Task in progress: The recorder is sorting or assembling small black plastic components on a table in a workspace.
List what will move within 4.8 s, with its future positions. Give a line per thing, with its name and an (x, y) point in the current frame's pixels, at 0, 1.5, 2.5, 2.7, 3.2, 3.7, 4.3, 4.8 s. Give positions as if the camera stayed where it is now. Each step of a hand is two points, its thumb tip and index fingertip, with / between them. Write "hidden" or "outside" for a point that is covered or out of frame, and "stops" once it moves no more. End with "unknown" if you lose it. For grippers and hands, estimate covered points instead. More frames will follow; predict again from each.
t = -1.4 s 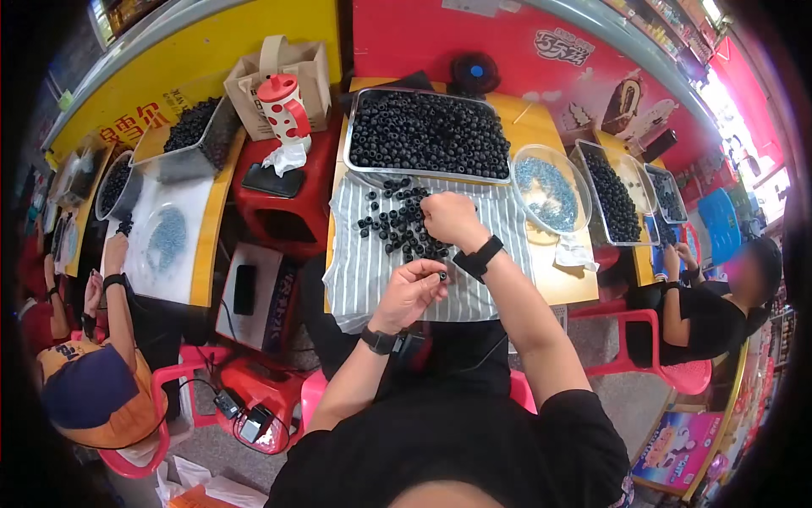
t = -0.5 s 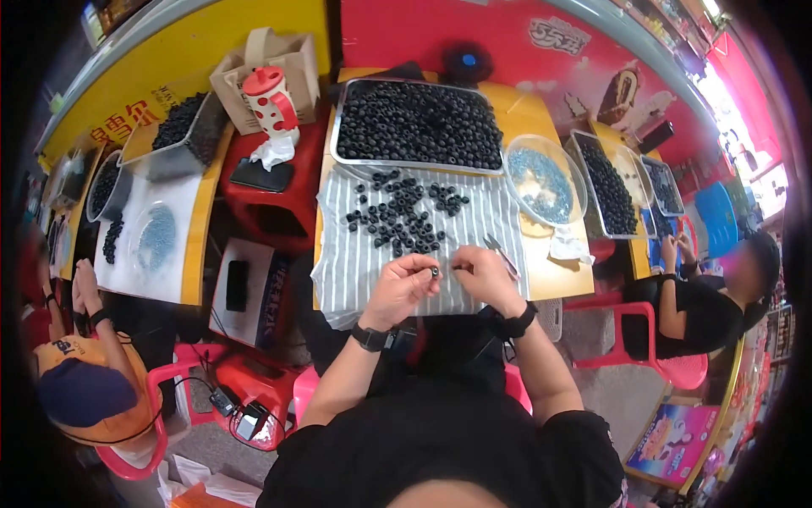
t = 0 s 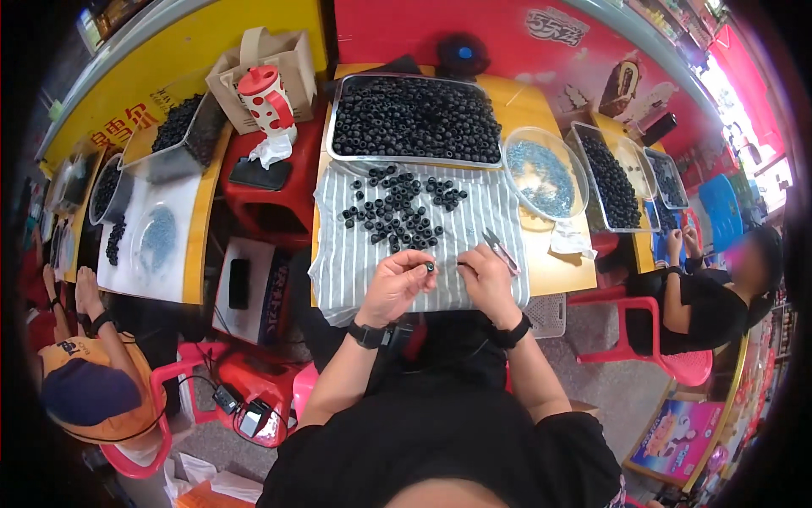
small black plastic ring: (430, 267) (439, 297) hidden hidden hidden hidden hidden hidden
small black plastic ring: hidden hidden hidden (439, 231) (438, 251) (437, 273) (437, 270) (446, 270)
left hand: (422, 269)/(430, 259) (436, 296)/(450, 264) (431, 285)/(440, 286) (431, 283)/(441, 282) (441, 281)/(443, 272) (429, 272)/(439, 264) (429, 269)/(439, 260) (445, 273)/(451, 265)
right hand: (464, 269)/(464, 260) (441, 311)/(441, 296) (501, 239)/(503, 226) (452, 236)/(445, 227) (447, 289)/(445, 280) (473, 237)/(474, 233) (471, 246)/(466, 241) (456, 268)/(453, 266)

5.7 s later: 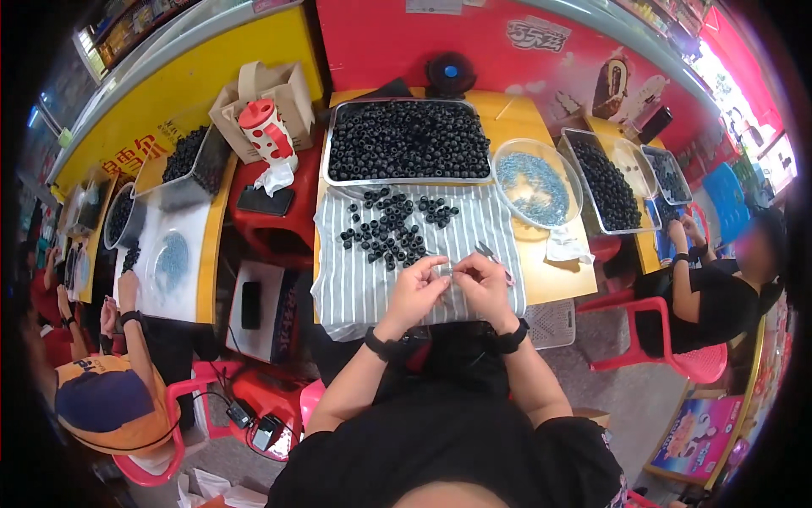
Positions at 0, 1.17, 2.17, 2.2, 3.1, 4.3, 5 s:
small black plastic ring: (449, 276) (439, 278) (453, 272) (453, 272) (450, 271) (451, 275) (433, 279)
left hand: (445, 276)/(451, 272) (440, 268)/(444, 274) (446, 271)/(450, 271) (446, 271)/(450, 271) (444, 270)/(448, 268) (437, 269)/(440, 261) (428, 283)/(437, 275)

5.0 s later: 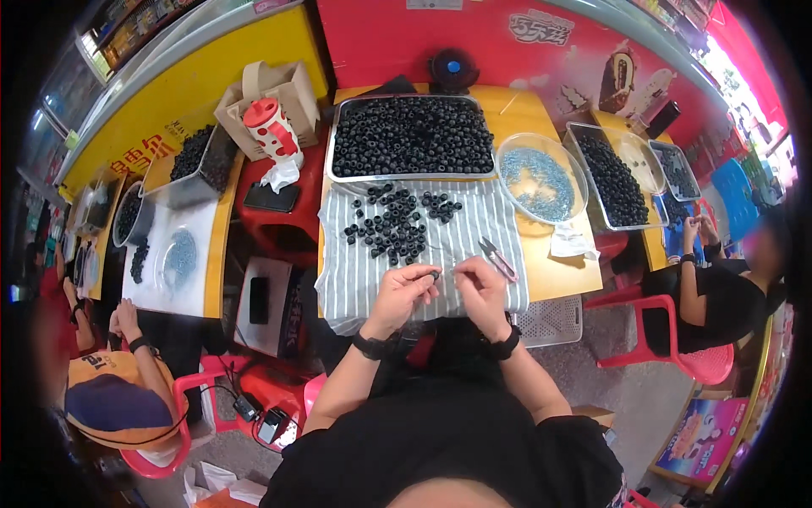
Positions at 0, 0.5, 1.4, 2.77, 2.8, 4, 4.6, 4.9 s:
small black plastic ring: hidden hidden hidden (409, 270) (409, 270) (411, 272) (421, 279) (422, 281)
left hand: (430, 279)/(439, 271) (424, 283)/(430, 274) (436, 293)/(439, 285) (400, 273)/(408, 262) (401, 273)/(409, 262) (403, 275)/(411, 265) (413, 282)/(420, 271) (415, 285)/(422, 274)
right hand: (460, 275)/(457, 272) (444, 287)/(443, 285) (446, 293)/(445, 292) (410, 228)/(404, 228) (410, 228)/(404, 228) (461, 270)/(462, 266) (428, 285)/(430, 283) (430, 289)/(430, 284)

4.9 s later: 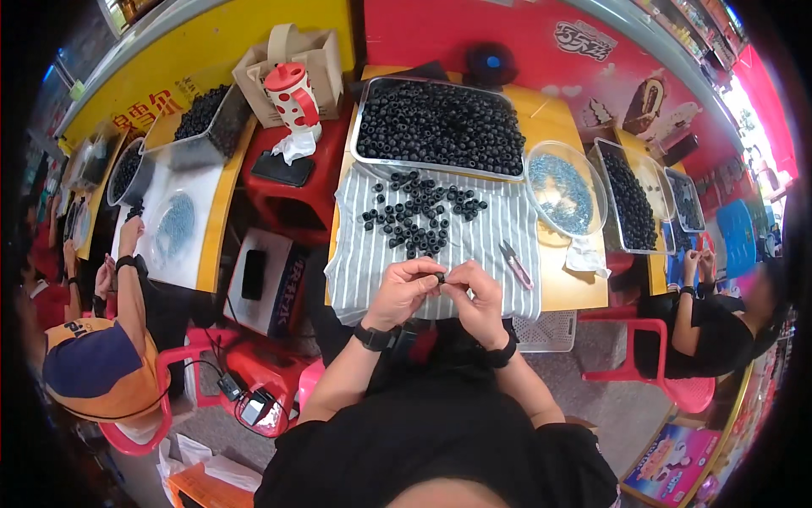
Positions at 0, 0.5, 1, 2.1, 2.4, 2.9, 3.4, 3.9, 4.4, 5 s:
small black plastic ring: hidden hidden hidden hidden (439, 246) (434, 275) stops
right hand: (447, 287)/(450, 282) (442, 290)/(446, 277) (437, 293)/(433, 280) (472, 272)/(472, 264) (450, 248)/(448, 241) (435, 286)/(433, 268) (449, 211)/(433, 203) (476, 231)/(472, 222) (460, 218)/(451, 210) (446, 217)/(429, 197)

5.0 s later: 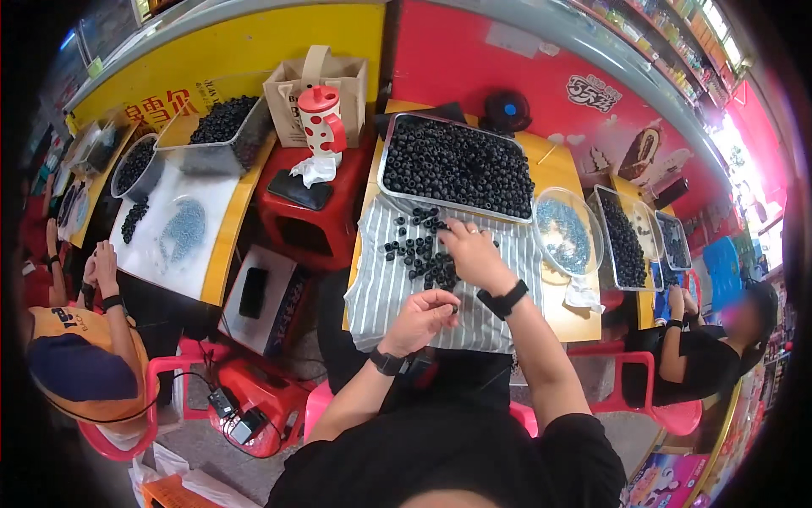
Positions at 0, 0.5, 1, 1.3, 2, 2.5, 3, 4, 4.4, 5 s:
handful of black plastic rings: hidden hidden hidden hidden (448, 161) (449, 173) (482, 180) (480, 280) stops
right hand: (459, 254)/(445, 234) (470, 214)/(471, 200) (455, 179)/(452, 161) (442, 169)/(443, 152) (438, 158)/(443, 148) (440, 167)/(450, 166) (472, 174)/(481, 178) (508, 310)/(507, 304) (495, 312)/(500, 309) (482, 309)/(486, 305)

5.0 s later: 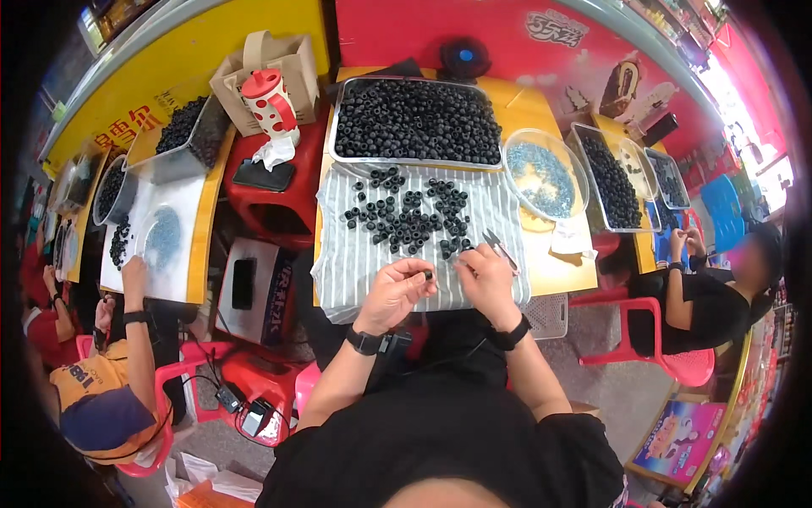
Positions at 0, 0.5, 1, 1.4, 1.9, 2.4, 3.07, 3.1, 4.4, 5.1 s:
small black plastic ring: (428, 274) (426, 279) (434, 272) (436, 280) (438, 281) (432, 273) (436, 276) (436, 276) (427, 291) (426, 289)
left hand: (420, 276)/(429, 267) (417, 279)/(427, 269) (426, 274)/(435, 264) (425, 282)/(434, 274) (425, 284)/(433, 277) (423, 275)/(433, 265) (428, 278)/(435, 266) (428, 279)/(435, 267) (426, 292)/(436, 262) (422, 290)/(432, 264)
right hand: (458, 267)/(463, 263) (448, 265)/(455, 260) (441, 278)/(446, 275) (437, 286)/(445, 285) (433, 291)/(447, 287) (479, 270)/(481, 265) (440, 286)/(443, 280) (440, 286)/(444, 280) (425, 302)/(424, 289) (430, 298)/(426, 283)

